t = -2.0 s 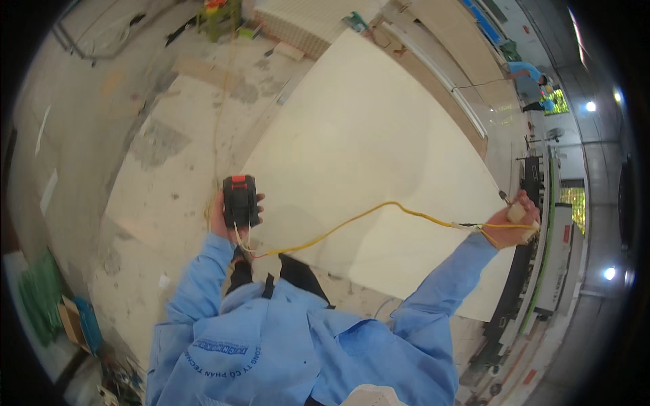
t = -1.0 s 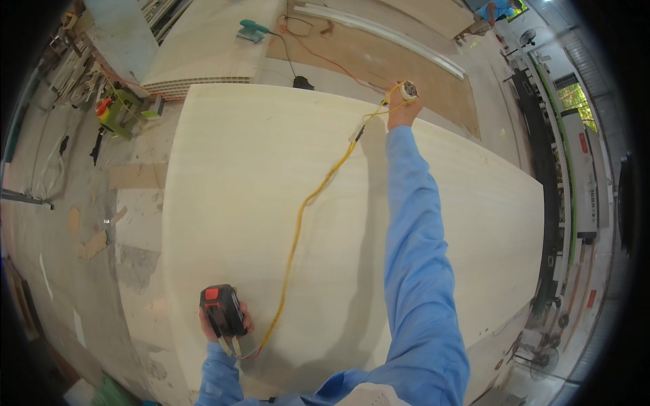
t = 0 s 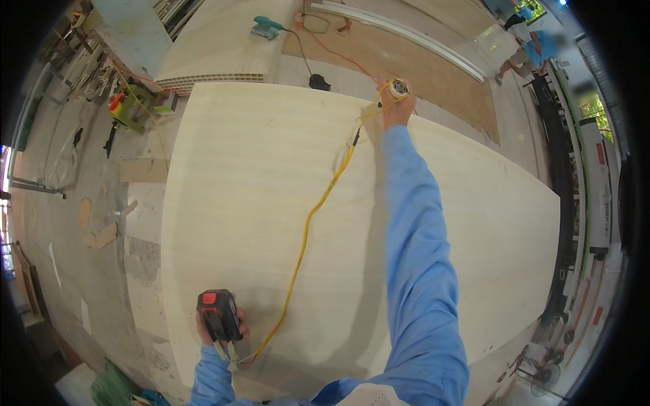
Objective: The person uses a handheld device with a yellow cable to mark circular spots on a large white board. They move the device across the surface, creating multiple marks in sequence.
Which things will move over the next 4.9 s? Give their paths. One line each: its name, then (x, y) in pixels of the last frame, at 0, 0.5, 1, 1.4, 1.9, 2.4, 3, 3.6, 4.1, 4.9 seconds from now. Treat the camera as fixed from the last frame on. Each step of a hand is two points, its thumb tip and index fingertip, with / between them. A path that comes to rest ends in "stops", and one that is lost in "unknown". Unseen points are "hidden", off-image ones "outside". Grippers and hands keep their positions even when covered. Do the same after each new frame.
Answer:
small cylindrical motor tool with yellow cable: (397, 89) (400, 96) (404, 106) (408, 113) (405, 125) (407, 134) (402, 140) (411, 149) (415, 161) (402, 179)
right hand: (377, 80)/(386, 85) (380, 83)/(390, 88) (386, 92)/(395, 96) (389, 101)/(398, 104) (386, 110)/(396, 115) (389, 123)/(397, 122) (384, 128)/(394, 129) (390, 136)/(399, 139) (392, 147)/(401, 149) (380, 165)/(395, 167)

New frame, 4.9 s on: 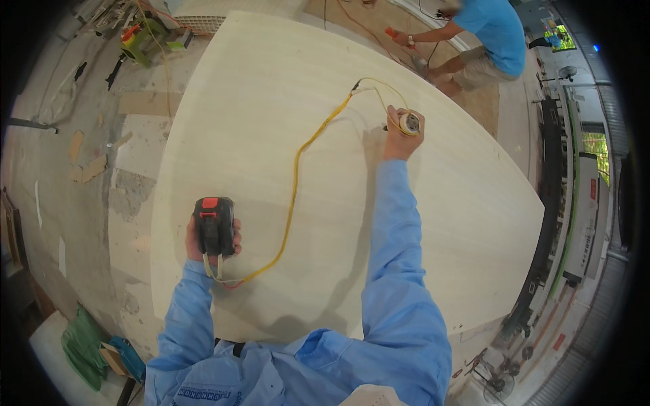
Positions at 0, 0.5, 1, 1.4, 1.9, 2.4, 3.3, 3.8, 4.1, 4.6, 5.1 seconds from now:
black and red battery pack: (214, 225) (214, 220) (215, 222) (213, 220) (214, 218) (215, 218) (219, 263) (218, 263) (217, 278) stops
small cylindrical motor tool with yellow cable: (408, 124) (410, 133) (411, 129) (412, 138) (405, 148) (404, 157) (398, 154) (396, 166) (398, 170) (391, 181) (385, 190)
left hand: (191, 212)/(229, 203) (190, 208)/(229, 198) (192, 209)/(229, 199) (192, 207)/(229, 198) (192, 203)/(231, 194) (192, 205)/(230, 196) (196, 248)/(233, 242) (194, 251)/(231, 246) (193, 266)/(229, 259) stops
right hand: (391, 108)/(404, 112) (391, 116)/(405, 120) (392, 111)/(406, 114) (391, 121)/(406, 124) (386, 131)/(400, 133) (385, 139)/(400, 141) (380, 138)/(394, 141) (376, 150)/(391, 153) (377, 154)/(392, 157) (368, 165)/(385, 168) (363, 175)/(379, 177)

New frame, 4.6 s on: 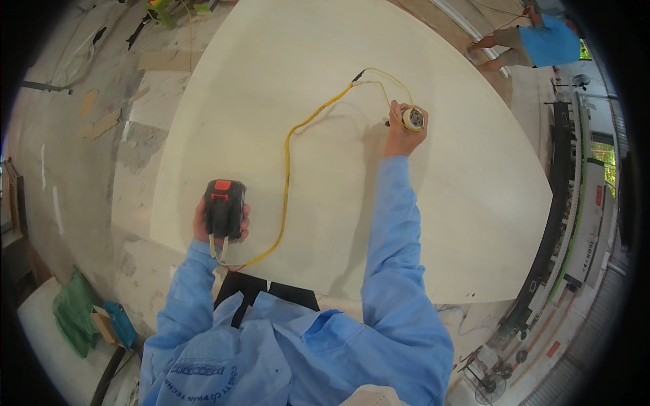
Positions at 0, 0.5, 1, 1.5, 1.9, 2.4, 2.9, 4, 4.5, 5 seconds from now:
small cylindrical motor tool with yellow cable: (411, 120) (405, 127) (408, 140) (412, 145) (406, 144) (414, 139) (417, 142) (411, 178) (410, 190) (395, 204)
right hand: (390, 103)/(406, 107) (385, 112)/(400, 115) (388, 122)/(403, 125) (391, 126)/(406, 130) (388, 127)/(402, 130) (394, 120)/(410, 124) (398, 122)/(413, 128) (389, 160)/(404, 164) (389, 170)/(404, 174) (377, 184)/(392, 188)

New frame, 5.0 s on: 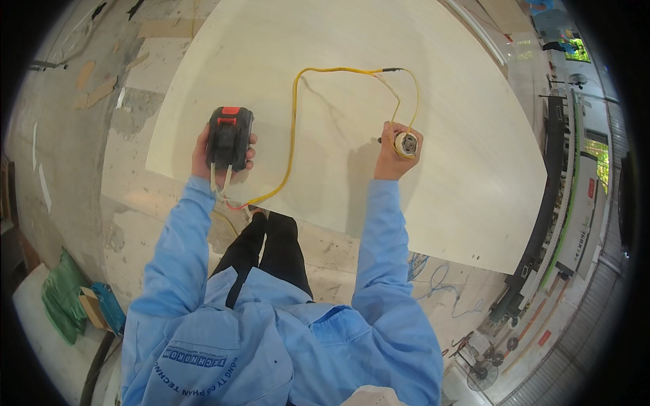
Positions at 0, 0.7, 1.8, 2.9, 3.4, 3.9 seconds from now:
small cylindrical motor tool with yellow cable: (404, 144) (402, 151) (392, 180) (386, 200) (387, 214) (380, 222)
right hand: (386, 124)/(401, 128) (382, 130)/(397, 135) (372, 160)/(386, 164) (368, 179)/(382, 185) (367, 193)/(381, 200) (364, 201)/(375, 206)

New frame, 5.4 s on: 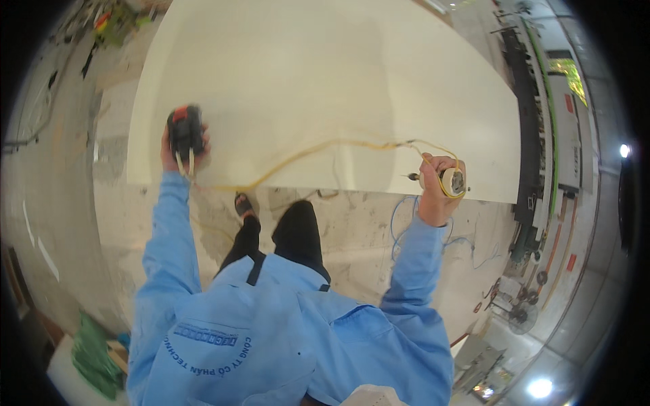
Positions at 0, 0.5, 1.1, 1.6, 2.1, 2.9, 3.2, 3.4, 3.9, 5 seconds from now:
black and red battery pack: (185, 132) (184, 122) (291, 109) (301, 115) (301, 117) (298, 120) (301, 117) (300, 118) (308, 111) (310, 105)
small cylindrical motor tool with yellow cable: (450, 182) (515, 163) (485, 29) (427, 5) (416, 3) (426, 10) (423, 13) (426, 16) (425, 21) (428, 31)
left hand: (165, 126)/(196, 113) (165, 124)/(189, 106) (272, 107)/(293, 93) (284, 109)/(303, 101) (284, 111)/(302, 102) (281, 114)/(300, 107) (283, 110)/(302, 103) (282, 111)/(302, 103) (291, 104)/(308, 96) (291, 97)/(314, 90)
right hand: (427, 164)/(440, 167) (509, 146)/(518, 149) (478, 18)/(482, 20) outside/(421, 1) outside (414, 3)/(419, 6) (411, 5)/(417, 8) (415, 8)/(421, 11) (413, 14)/(420, 16) (417, 24)/(423, 26)

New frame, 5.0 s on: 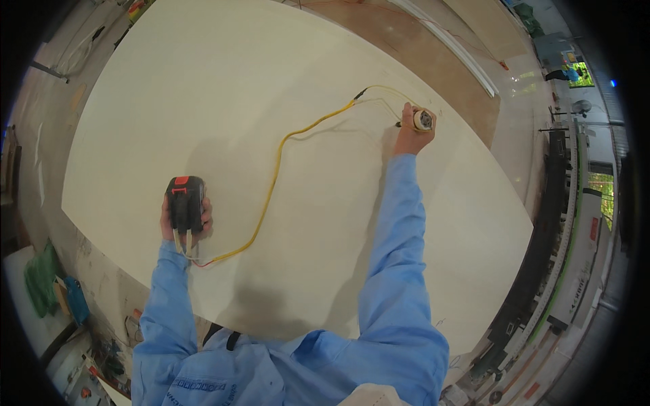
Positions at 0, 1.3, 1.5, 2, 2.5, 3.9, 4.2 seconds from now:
black and red battery pack: (186, 204) (189, 201) (188, 199) (190, 195) (180, 228) (170, 241) (171, 241)
small cylindrical motor tool with yellow cable: (421, 121) (417, 160) (412, 156) (414, 175) (404, 177) (395, 223) (395, 216)
left hand: (165, 192)/(202, 185) (170, 190)/(206, 182) (170, 188)/(206, 180) (171, 185)/(206, 177) (160, 219)/(193, 208) (151, 235)/(181, 222) (151, 235)/(181, 221)
right hand: (406, 105)/(417, 110) (400, 138)/(413, 144) (397, 139)/(410, 145) (395, 153)/(408, 159) (391, 158)/(402, 163) (375, 201)/(389, 205) (374, 196)/(388, 201)

